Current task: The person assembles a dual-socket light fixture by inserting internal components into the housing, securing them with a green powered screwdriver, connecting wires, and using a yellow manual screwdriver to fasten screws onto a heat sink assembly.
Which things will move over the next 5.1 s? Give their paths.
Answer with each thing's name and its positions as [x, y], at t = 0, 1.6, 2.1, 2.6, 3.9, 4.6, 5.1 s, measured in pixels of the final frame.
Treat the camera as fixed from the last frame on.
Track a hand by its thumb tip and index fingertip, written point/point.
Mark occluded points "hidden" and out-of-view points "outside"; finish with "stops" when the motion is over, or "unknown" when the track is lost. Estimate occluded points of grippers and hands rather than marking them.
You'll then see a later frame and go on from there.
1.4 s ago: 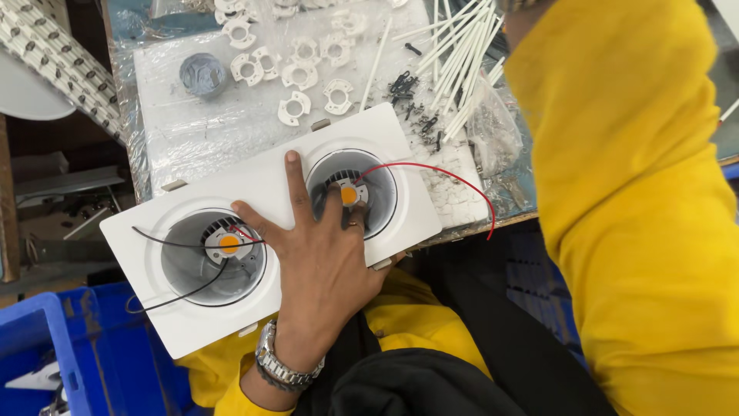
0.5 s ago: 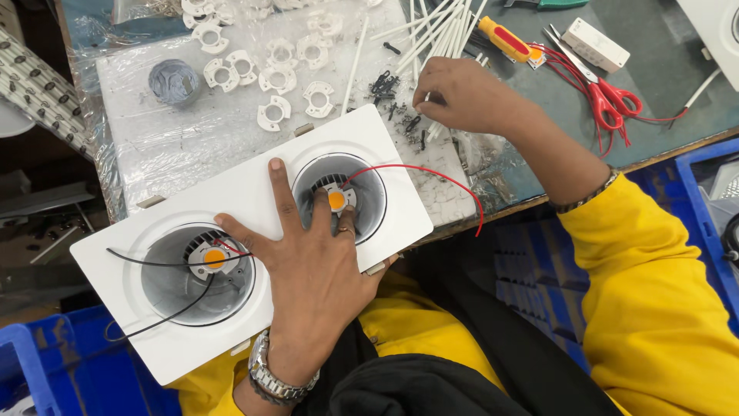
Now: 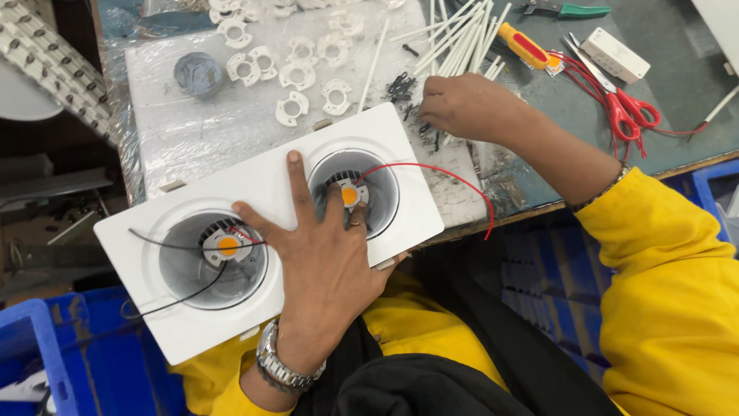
white dual-socket light fixture: [271, 231] [283, 225] [290, 225] [282, 220] [280, 219] [284, 225] [273, 228]
green powered screwdriver: hidden hidden hidden [388, 34] [458, 100] [429, 92] hidden
left hand: [405, 251]/[356, 207] [407, 251]/[352, 228] [402, 259]/[358, 236] [379, 256]/[352, 247] [383, 250]/[354, 247] [408, 247]/[357, 216] [389, 252]/[359, 212]
right hand: [430, 123]/[427, 116] [368, 171]/[369, 161] unknown

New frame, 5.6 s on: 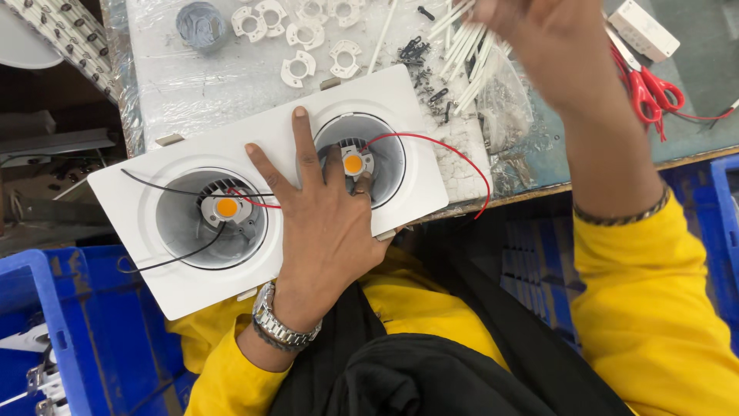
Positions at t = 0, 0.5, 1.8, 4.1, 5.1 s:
green powered screwdriver: hidden hidden hidden outside [423, 63]
left hand: [398, 220]/[353, 193] [399, 219]/[357, 181] [407, 223]/[357, 183] [334, 252]/[310, 215] [304, 240]/[310, 212]
right hand: [482, 38]/[476, 39] [466, 141]/[465, 136] [447, 129]/[448, 123] outside [520, 87]/[360, 68]

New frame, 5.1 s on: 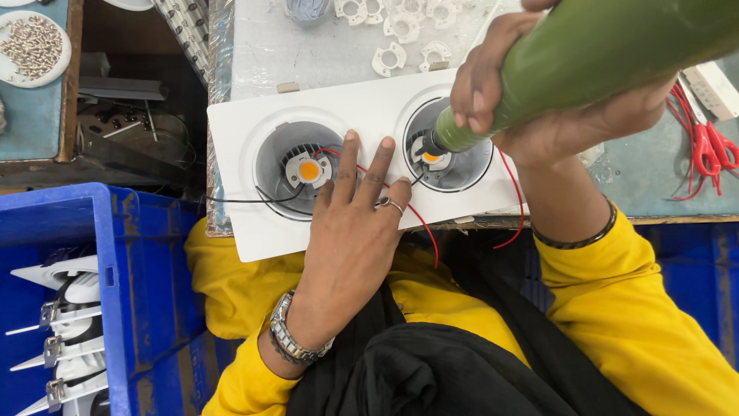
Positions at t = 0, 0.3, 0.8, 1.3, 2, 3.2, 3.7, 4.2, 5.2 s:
white dual-socket light fixture: [367, 163] [367, 164] [368, 163] [369, 164] [377, 168] [371, 85] [368, 77] [398, 93] [365, 125]
left hand: [387, 214]/[398, 188] [389, 216]/[400, 188] [391, 216]/[402, 190] [413, 234]/[438, 202] [449, 130]/[411, 105] [437, 68]/[407, 49] [401, 89]/[414, 54] [420, 88]/[419, 78] [284, 221]/[303, 176]
right hand: [691, 95]/[513, 56] [682, 82]/[517, 35] [688, 70]/[518, 31] [448, 136]/[461, 115] [474, 158]/[472, 142] [585, 125]/[585, 113] [566, 191]/[567, 179] [498, 278]/[492, 265] [421, 327]/[414, 317]

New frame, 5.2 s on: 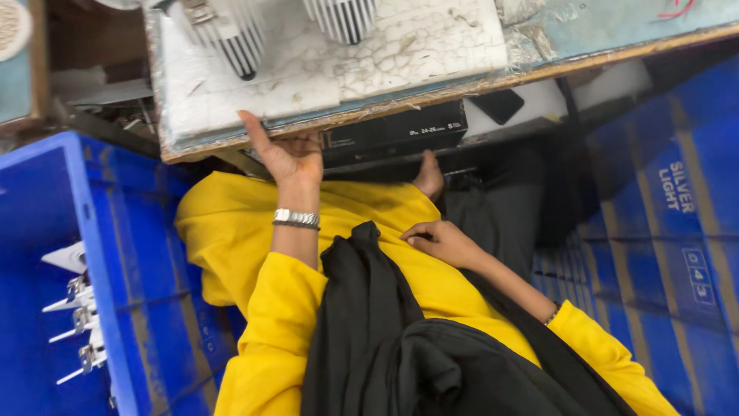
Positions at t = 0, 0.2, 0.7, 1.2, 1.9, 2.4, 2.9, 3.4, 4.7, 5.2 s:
white dual-socket light fixture: [283, 12] [283, 12] [283, 12] [283, 12] [283, 12] [283, 12] [283, 12] outside [360, 35] [342, 24]
left hand: [243, 116]/[269, 94] [244, 109]/[272, 94] [224, 113]/[252, 92] [203, 130]/[249, 88] [246, 136]/[267, 121] [246, 141]/[270, 125] [309, 26]/outside outside [367, 36]/outside [343, 9]/outside
right hand: [409, 242]/[404, 237] [412, 244]/[405, 240] [415, 240]/[407, 237] [412, 235]/[402, 233] [466, 107]/[466, 104] [480, 133]/[484, 124] [463, 99]/[463, 99] [479, 67]/[479, 58] outside outside

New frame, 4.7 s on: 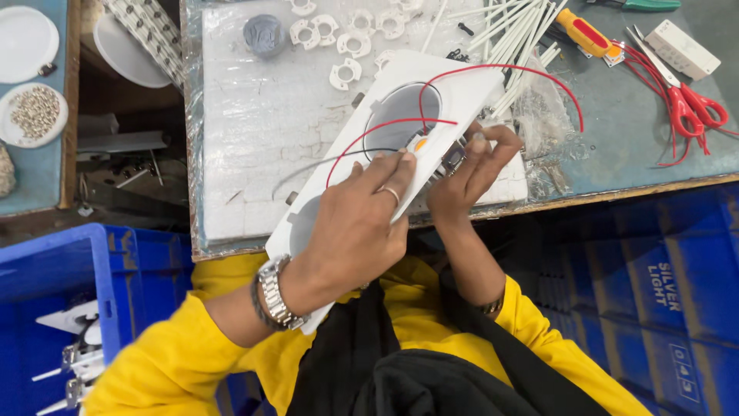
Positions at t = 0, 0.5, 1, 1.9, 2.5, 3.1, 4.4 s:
white dual-socket light fixture: [381, 179] [367, 174] [344, 158] [363, 165] [397, 167] [345, 115] [367, 142]
left hand: [398, 211]/[411, 154] [375, 184]/[384, 119] [350, 168]/[363, 100] [377, 177]/[385, 106] [381, 246]/[432, 200] [364, 157]/[372, 120] [414, 114]/[411, 98]
right hand: [482, 140]/[479, 133] [460, 123]/[455, 114] [433, 94]/[426, 90] [456, 103]/[448, 103] [434, 149]/[435, 121] [478, 99]/[468, 94] [457, 122]/[458, 113]

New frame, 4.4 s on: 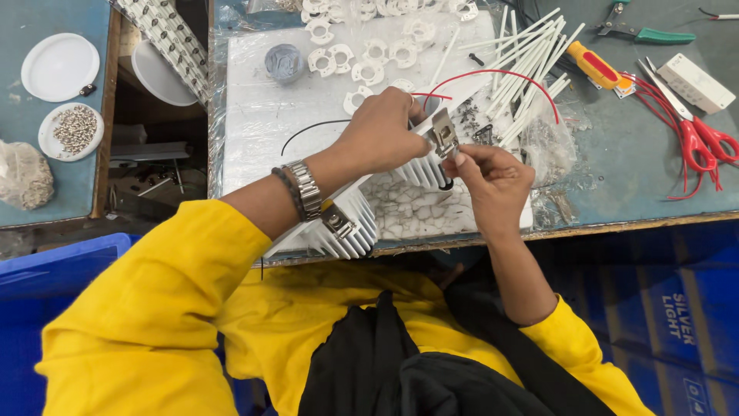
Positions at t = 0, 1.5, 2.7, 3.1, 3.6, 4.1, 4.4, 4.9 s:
left hand: [419, 150]/[417, 135] [427, 163]/[428, 159] [422, 165]/[426, 158] [420, 168]/[422, 163] [417, 166]/[420, 160] [421, 164]/[420, 159] stops
right hand: [460, 157]/[461, 148] [456, 156]/[460, 149] [452, 156]/[458, 153] [452, 158]/[460, 159] [458, 174]/[441, 157] [450, 157]/[452, 157] [454, 157]/[456, 157] [454, 156]/[462, 156]

